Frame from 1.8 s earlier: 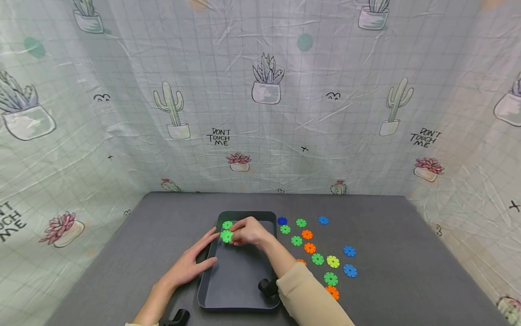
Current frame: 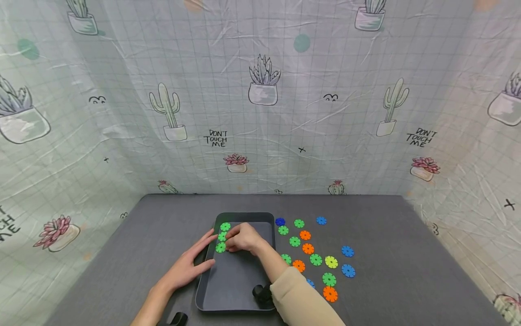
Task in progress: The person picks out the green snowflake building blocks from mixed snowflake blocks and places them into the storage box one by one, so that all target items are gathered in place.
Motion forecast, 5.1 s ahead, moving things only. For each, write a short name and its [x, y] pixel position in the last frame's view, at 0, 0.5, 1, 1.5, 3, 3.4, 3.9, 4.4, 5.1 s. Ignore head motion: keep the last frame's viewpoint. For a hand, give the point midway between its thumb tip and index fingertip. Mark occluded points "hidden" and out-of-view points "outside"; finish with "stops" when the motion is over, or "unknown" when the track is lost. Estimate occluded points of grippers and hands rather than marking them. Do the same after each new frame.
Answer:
right hand: [223, 244] [227, 237] [232, 232] [243, 230] [286, 234] [296, 239] [307, 244] [311, 249] [312, 256]

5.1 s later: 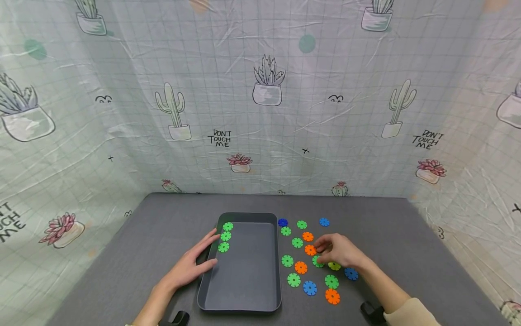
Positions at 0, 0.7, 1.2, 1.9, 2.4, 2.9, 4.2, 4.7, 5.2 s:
green snowflake block: [317, 261] [317, 261] [318, 261] [318, 260] [316, 260] [311, 251] [280, 231] [268, 228] [256, 228]
right hand: [315, 258] [315, 261] [315, 263] [314, 266] [314, 262] [308, 250] [280, 230] [269, 227] [257, 227]

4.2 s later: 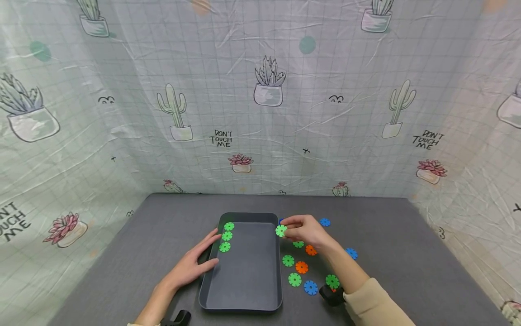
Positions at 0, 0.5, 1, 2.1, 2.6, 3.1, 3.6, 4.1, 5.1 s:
green snowflake block: [281, 231] [269, 228] [258, 227] [235, 232] [227, 238] [225, 253] [223, 256] stops
right hand: [281, 230] [270, 227] [258, 227] [235, 231] [227, 239] [224, 252] [222, 256] [222, 255] [229, 241]

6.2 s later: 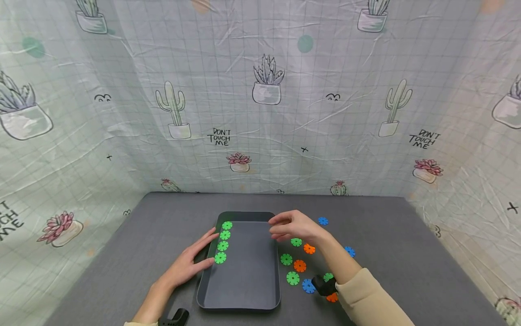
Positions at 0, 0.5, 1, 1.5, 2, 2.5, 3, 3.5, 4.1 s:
right hand: [269, 229] [284, 228] [290, 227] [292, 231] [293, 235] [293, 239] stops

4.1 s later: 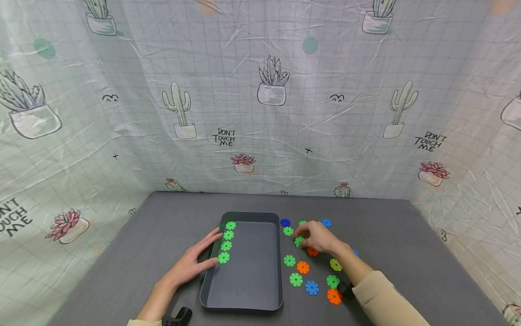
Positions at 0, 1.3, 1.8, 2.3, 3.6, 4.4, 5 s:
green snowflake block: [300, 242] [280, 234] [266, 235] [250, 240] [236, 242] [223, 256] [222, 268]
right hand: [296, 244] [279, 233] [265, 235] [249, 240] [235, 240] [224, 255] [222, 263]

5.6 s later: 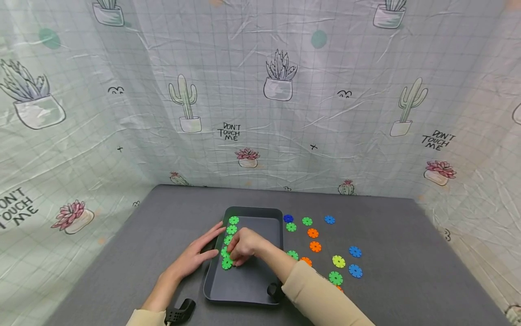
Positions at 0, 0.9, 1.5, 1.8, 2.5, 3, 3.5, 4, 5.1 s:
right hand: [228, 259] [226, 254] [239, 237] [252, 232] [277, 229] [287, 234] [296, 237] [311, 244] [332, 260]

